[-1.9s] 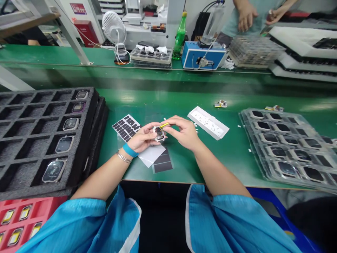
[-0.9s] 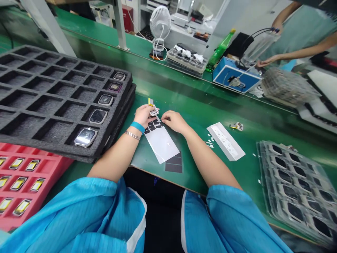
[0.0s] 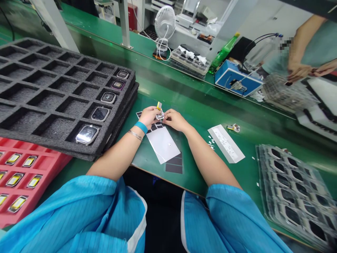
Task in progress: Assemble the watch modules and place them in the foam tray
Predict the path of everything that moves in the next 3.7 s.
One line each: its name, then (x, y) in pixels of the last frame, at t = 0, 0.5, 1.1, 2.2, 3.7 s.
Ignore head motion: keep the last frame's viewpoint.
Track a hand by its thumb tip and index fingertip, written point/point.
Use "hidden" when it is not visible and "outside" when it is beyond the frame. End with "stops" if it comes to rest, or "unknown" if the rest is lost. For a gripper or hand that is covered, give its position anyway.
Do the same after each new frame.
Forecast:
watch module with yellow battery: (160, 115) (162, 115) (172, 129) (177, 131) (175, 122)
left hand: (161, 112)/(161, 111) (164, 113)/(164, 110) (177, 126)/(178, 124) (178, 134)/(182, 126) (179, 124)/(181, 117)
right hand: (163, 122)/(162, 123) (181, 122)/(182, 124) (177, 129)/(182, 127) (184, 124)/(182, 125) (174, 126)/(181, 115)

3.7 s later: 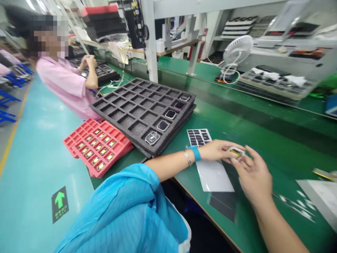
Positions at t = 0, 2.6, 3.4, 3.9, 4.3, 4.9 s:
watch module with yellow battery: (235, 153) (139, 128) stops
watch module with yellow battery: hidden (291, 185) (279, 182) (273, 180) (271, 180) (262, 173)
left hand: (242, 157)/(246, 149) (141, 131)/(138, 126) (141, 131)/(138, 128) (141, 130)/(137, 127) (142, 130)/(137, 126) (249, 184)/(262, 159)
right hand: (234, 157)/(246, 146) (297, 172)/(281, 181) unknown

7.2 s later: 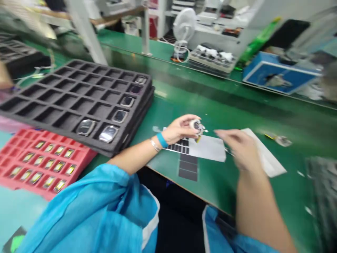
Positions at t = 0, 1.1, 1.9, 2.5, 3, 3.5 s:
watch module with yellow battery: (196, 126) (194, 136) (186, 130) (192, 135) (192, 136) (197, 136)
left hand: (200, 134)/(200, 120) (196, 132)/(199, 130) (188, 126)/(189, 124) (197, 133)/(199, 130) (197, 134)/(200, 132) (198, 140)/(202, 133)
right hand: (217, 138)/(216, 135) (205, 129)/(202, 124) (190, 134)/(191, 138) (198, 137)/(202, 138) (195, 138)/(197, 136) (205, 132)/(204, 132)

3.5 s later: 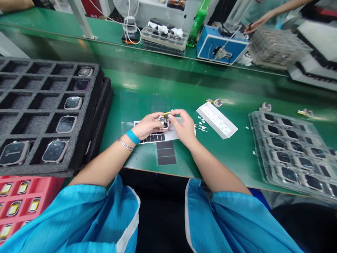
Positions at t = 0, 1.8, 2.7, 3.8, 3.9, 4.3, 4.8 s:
watch module with yellow battery: (164, 122) (29, 118) (35, 124) stops
watch module with yellow battery: (218, 103) hidden (168, 112) (174, 116) (173, 115) (174, 117) (176, 120)
left hand: (166, 125)/(168, 117) (43, 121)/(26, 110) (169, 123)/(169, 107) (172, 129)/(167, 111) (172, 127)/(167, 110) (173, 126)/(169, 111) (176, 130)/(170, 115)
right hand: (170, 116)/(169, 116) (198, 92)/(213, 92) (172, 118)/(173, 111) (169, 122)/(166, 125) (175, 118)/(171, 122) (198, 107)/(193, 107) (176, 117)/(173, 119)

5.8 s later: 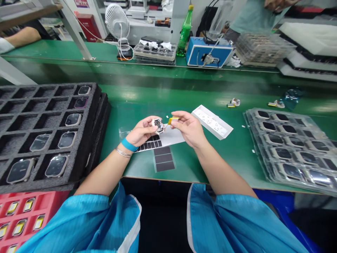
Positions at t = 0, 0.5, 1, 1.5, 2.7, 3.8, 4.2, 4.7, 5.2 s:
watch module with yellow battery: (158, 124) (161, 133) (149, 126) (150, 128) (154, 127) (154, 127) (156, 128) (156, 131) (156, 131)
left hand: (159, 127)/(160, 119) (166, 132)/(168, 127) (152, 124)/(153, 121) (153, 126)/(154, 124) (155, 123)/(158, 118) (156, 124)/(159, 119) (160, 125)/(161, 121) (160, 129)/(163, 125) (159, 128)/(163, 124)
right hand: (171, 122)/(172, 114) (165, 126)/(161, 122) (158, 136)/(156, 136) (158, 133)/(158, 136) (163, 128)/(168, 127) (167, 127)/(172, 122) (165, 126)/(169, 122) (158, 131)/(163, 128) (161, 131)/(159, 132)

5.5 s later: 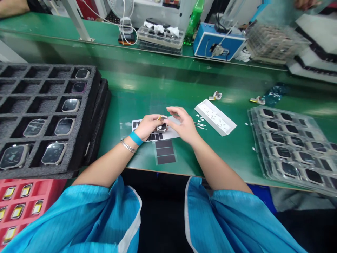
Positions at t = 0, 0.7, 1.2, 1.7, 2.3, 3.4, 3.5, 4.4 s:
watch module with yellow battery: (161, 125) (162, 121) (162, 120) (159, 113) (159, 114) (39, 102) stops
watch module with yellow battery: (217, 96) (217, 96) (217, 96) (217, 96) (217, 96) (217, 96) (217, 96) (171, 114)
left hand: (166, 123)/(169, 119) (162, 120)/(167, 116) (168, 120)/(169, 113) (163, 114)/(163, 101) (164, 113)/(160, 101) (63, 101)/(54, 101) (76, 107)/(69, 92) (169, 122)/(170, 108)
right hand: (164, 121)/(165, 113) (164, 122)/(161, 125) (161, 125)/(161, 111) (176, 108)/(173, 106) (177, 110)/(175, 113) (211, 78)/(219, 72) (204, 84)/(214, 80) (167, 123)/(177, 106)

